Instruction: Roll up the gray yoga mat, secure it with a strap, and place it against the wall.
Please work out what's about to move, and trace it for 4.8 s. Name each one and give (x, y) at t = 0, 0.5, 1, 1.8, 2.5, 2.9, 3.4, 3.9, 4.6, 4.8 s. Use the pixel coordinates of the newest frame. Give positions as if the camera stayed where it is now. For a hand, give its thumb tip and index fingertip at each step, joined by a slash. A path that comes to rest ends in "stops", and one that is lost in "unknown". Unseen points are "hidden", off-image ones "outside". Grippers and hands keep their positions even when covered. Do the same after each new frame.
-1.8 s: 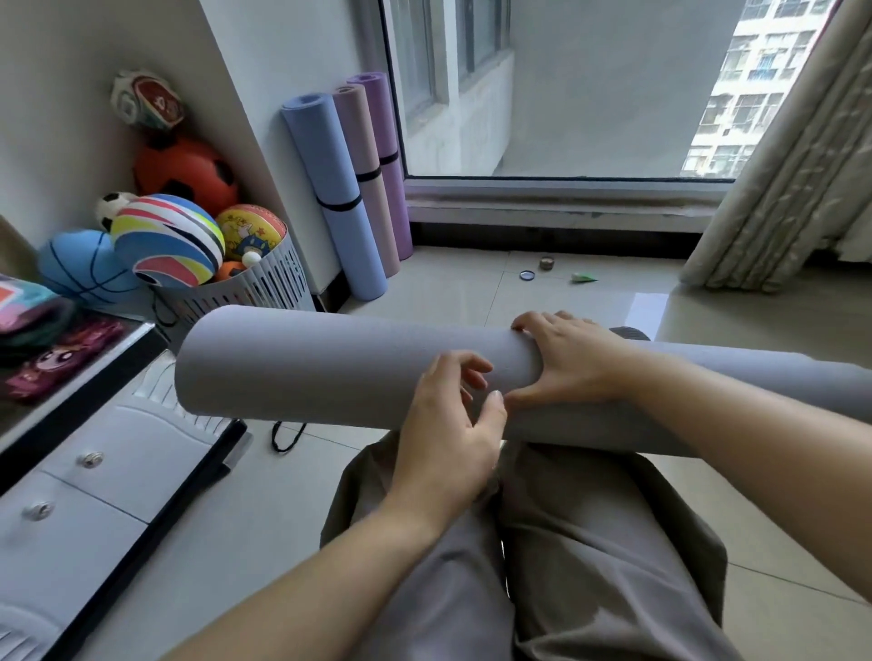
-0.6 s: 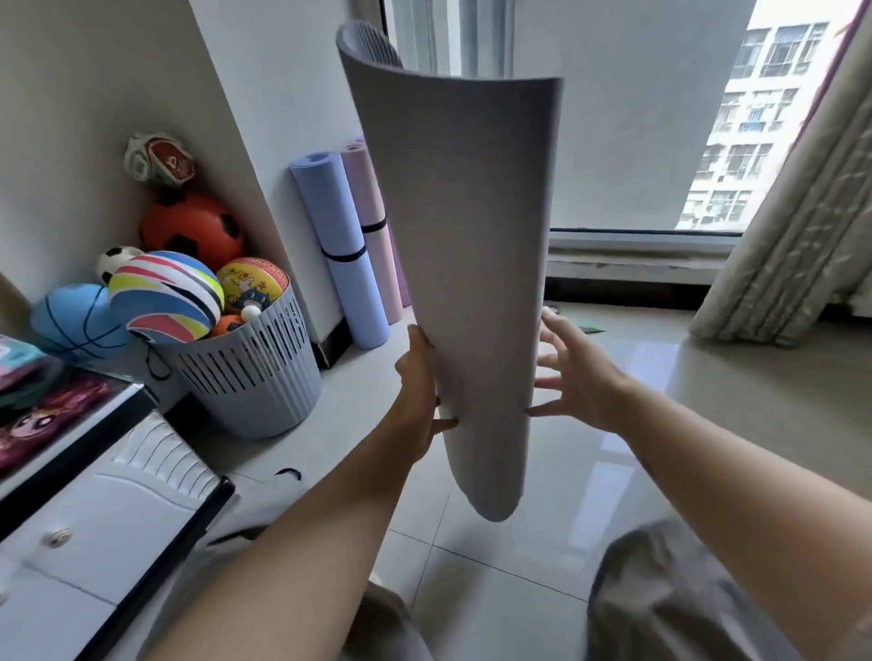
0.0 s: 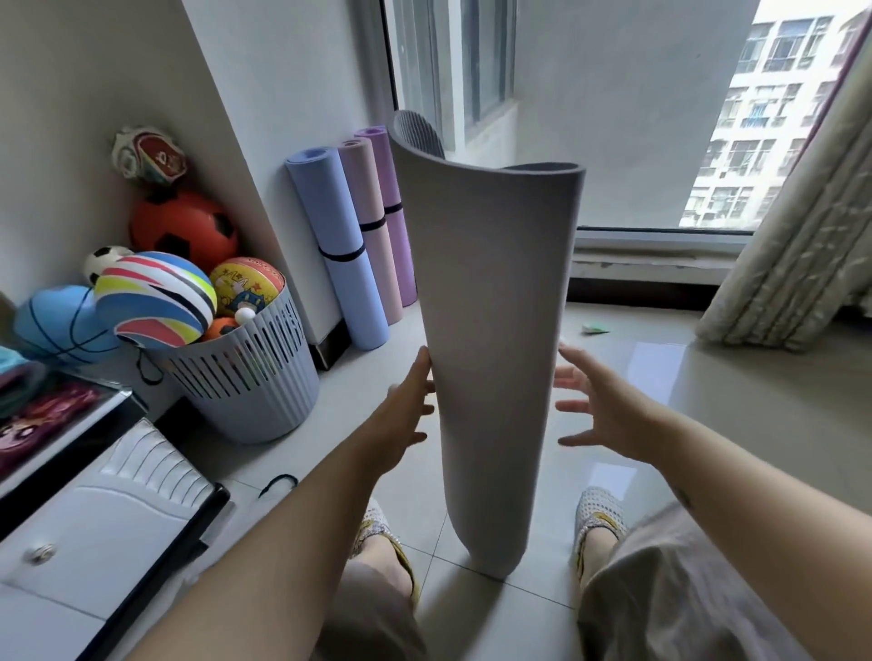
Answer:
gray yoga mat: (490, 361) (504, 375) (500, 377) (504, 371) (500, 404) (505, 407) (498, 423) (505, 431) (523, 427) (524, 420)
left hand: (426, 342)/(443, 365) (446, 337)/(446, 301) (401, 184)/(453, 268) (468, 209)/(484, 264) (469, 302)/(481, 340) (470, 309)/(488, 351) (441, 298)/(487, 363) (471, 293)/(502, 383) (500, 318)/(511, 398) (516, 291)/(513, 352)
right hand: (548, 342)/(534, 372) (591, 253)/(540, 345) (594, 205)/(536, 280) (555, 215)/(519, 282) (536, 302)/(512, 335) (543, 320)/(513, 353) (514, 357)/(504, 362) (520, 385)/(507, 370) (504, 370)/(474, 322) (510, 350)/(507, 319)

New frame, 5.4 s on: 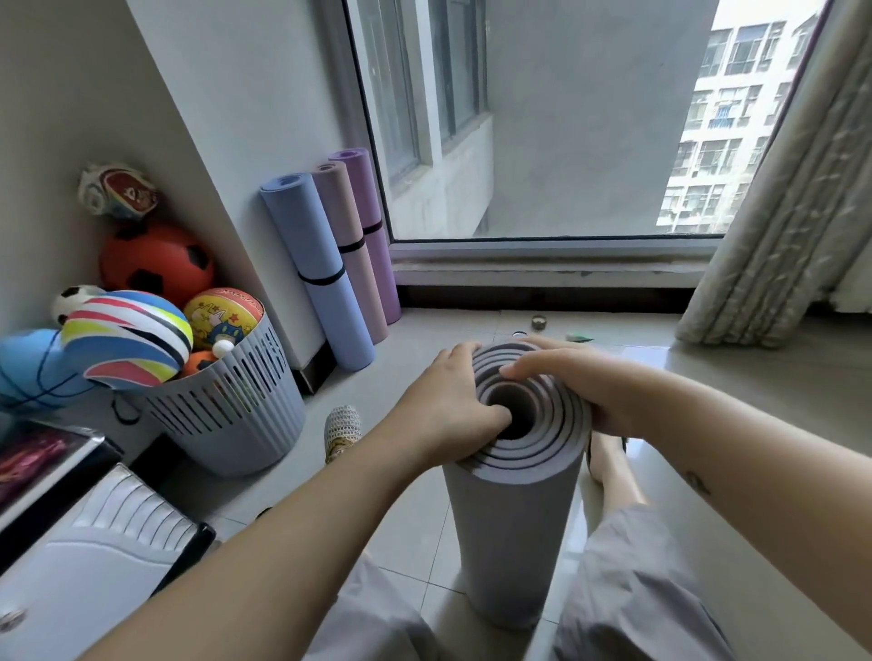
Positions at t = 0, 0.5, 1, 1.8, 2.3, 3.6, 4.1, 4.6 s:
gray yoga mat: (512, 491) (516, 501) (467, 517) (506, 452) (522, 439) (535, 447) (485, 389) (372, 379)
left hand: (504, 405)/(484, 334) (500, 411)/(496, 333) (462, 432)/(509, 393) (478, 349)/(474, 333) (526, 394)/(507, 386) (511, 388)/(539, 334) (423, 391)/(455, 357) (338, 410)/(355, 388)
right hand: (500, 378)/(486, 365) (522, 358)/(494, 378) (551, 429)/(527, 431) (502, 416)/(483, 358) (514, 370)/(514, 323) (527, 415)/(538, 353) (509, 416)/(489, 365) (402, 405)/(384, 385)

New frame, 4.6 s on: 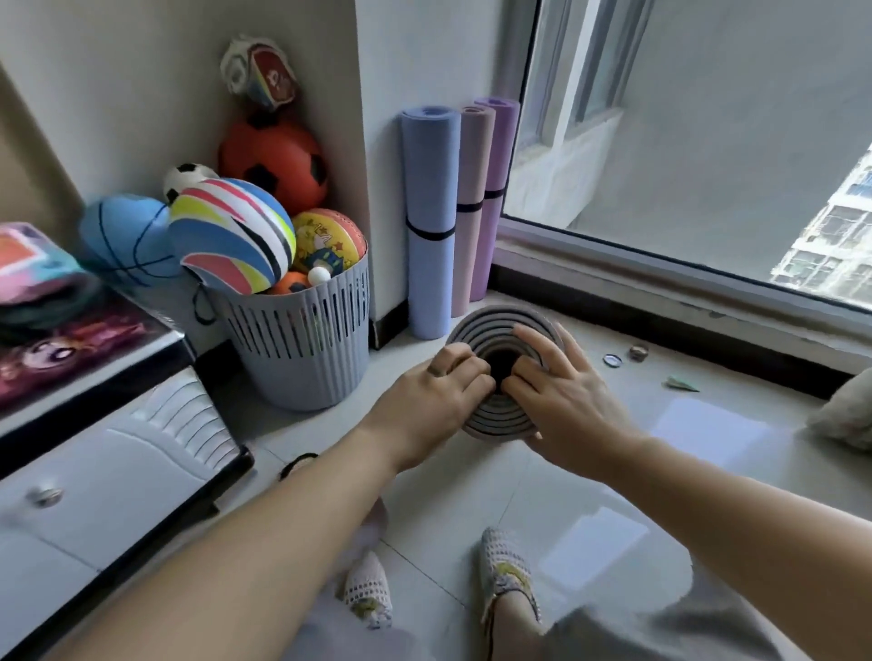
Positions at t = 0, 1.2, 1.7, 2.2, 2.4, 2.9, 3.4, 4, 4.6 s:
gray yoga mat: (501, 375) (436, 387) (402, 354) (573, 566) outside outside outside outside outside
black elastic strap: (298, 465) (305, 472) (340, 448) (473, 358) (591, 425) (734, 587) (777, 627) outside hidden
left hand: (453, 399)/(479, 379) (312, 516)/(302, 508) (377, 378)/(368, 339) (610, 363)/(520, 360) (663, 473)/(593, 450) (693, 645)/(641, 587) outside (644, 464)/(735, 474) outside
right hand: (527, 417)/(514, 387) (406, 475)/(397, 459) (427, 386)/(419, 364) (515, 481)/(555, 405) (576, 564)/(655, 527) outside outside/(677, 624) (690, 525)/(675, 521) outside

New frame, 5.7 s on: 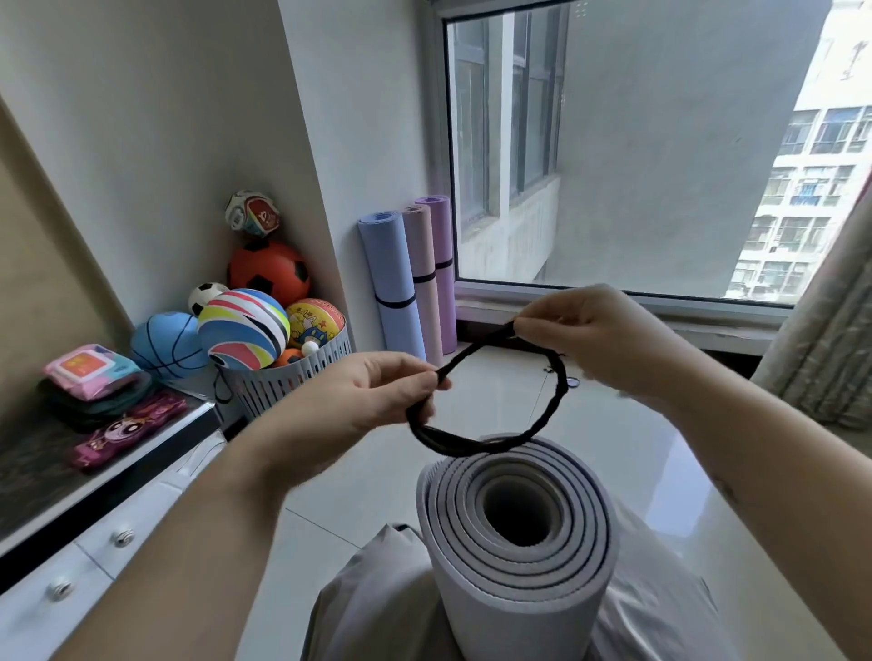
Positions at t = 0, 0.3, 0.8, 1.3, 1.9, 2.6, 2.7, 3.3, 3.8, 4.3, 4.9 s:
black elastic strap: (488, 391) (454, 348) (463, 380) (465, 383) (464, 358) (481, 333) (486, 335) (497, 368) (473, 384) (468, 384) (524, 389)
left hand: (451, 373)/(454, 382) (383, 319)/(396, 348) (440, 312)/(449, 297) (451, 325)/(459, 349) (375, 298)/(390, 349) (355, 312)/(368, 345) (355, 315)/(372, 344) (440, 361)/(446, 353) (408, 353)/(442, 346) (414, 372)/(456, 370) (488, 419)/(456, 417)
right hand: (516, 320)/(511, 337) (536, 301)/(535, 308) (477, 363)/(460, 332) (486, 292)/(485, 310) (549, 289)/(576, 322) (602, 294)/(605, 306) (606, 294)/(609, 307) (549, 288)/(536, 310) (504, 353)/(509, 317) (490, 354)/(521, 374) (536, 366)/(525, 357)

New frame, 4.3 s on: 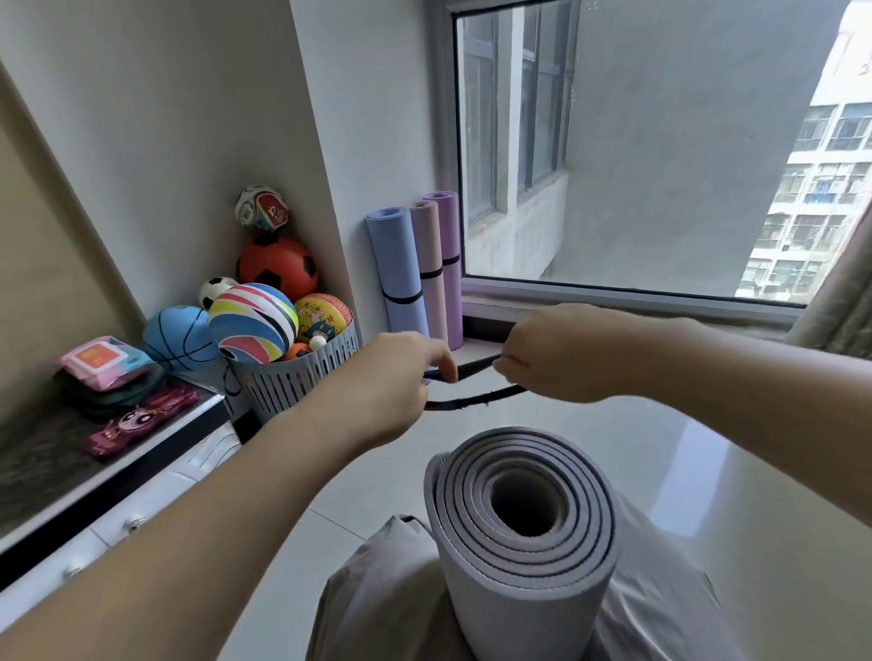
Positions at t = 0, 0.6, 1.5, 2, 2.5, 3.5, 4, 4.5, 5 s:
black elastic strap: (474, 382) (529, 388) (464, 402) (490, 402) (542, 567) (534, 643) outside (523, 645) (518, 629)
left hand: (420, 369)/(462, 368) (493, 417)/(461, 415) (441, 391)/(466, 361) (430, 454)/(411, 403) (443, 585)/(421, 476) (499, 658)/(461, 562) (436, 637)/(435, 648) (499, 658)/(486, 659) (486, 625)/(471, 607)
right hand: (496, 353)/(527, 373) (542, 365)/(531, 355) (496, 438)/(539, 442) (543, 440)/(513, 364) (654, 644)/(556, 448) (597, 626)/(572, 585) outside/(541, 594) (550, 637)/(541, 590) outside/(529, 632)

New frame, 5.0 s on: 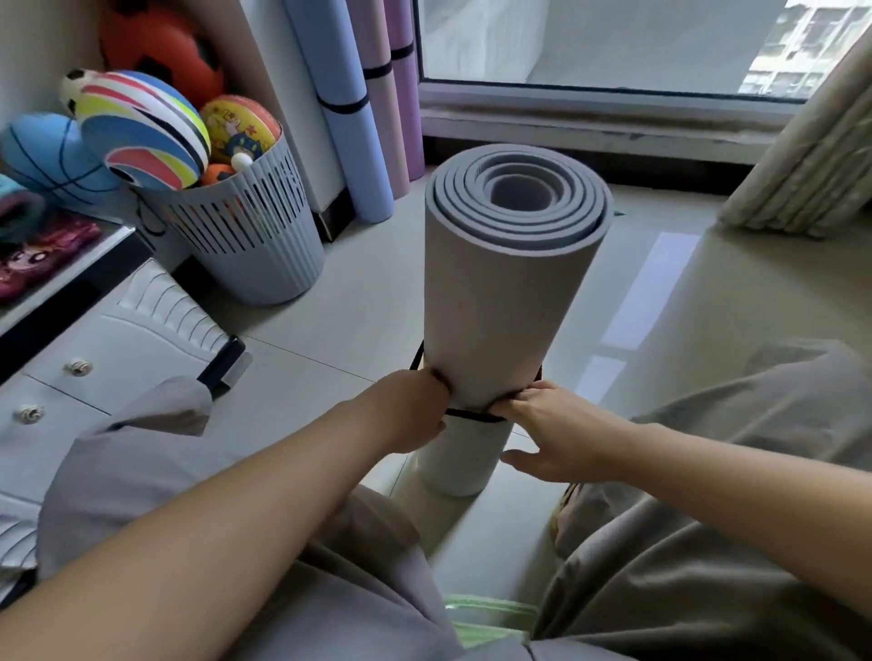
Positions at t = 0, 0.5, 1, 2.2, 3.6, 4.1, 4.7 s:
gray yoga mat: (493, 320) (493, 320) (493, 320) (493, 320) (435, 298) (325, 51) (303, 44)
black elastic strap: (473, 413) (463, 390) (461, 384) (458, 397) (443, 360) (365, 168) (322, 111)
left hand: (443, 413)/(429, 401) (429, 399)/(430, 387) (458, 378)/(464, 376) (413, 427)/(424, 399) (374, 222)/(402, 246) (331, 52)/(343, 92) (293, 15)/(284, 33)
right hand: (500, 447)/(484, 415) (497, 399)/(477, 390) (469, 392)/(467, 390) (513, 380)/(505, 378) (431, 232)/(450, 161) (329, 103)/(341, 60) (332, 77)/(310, 33)

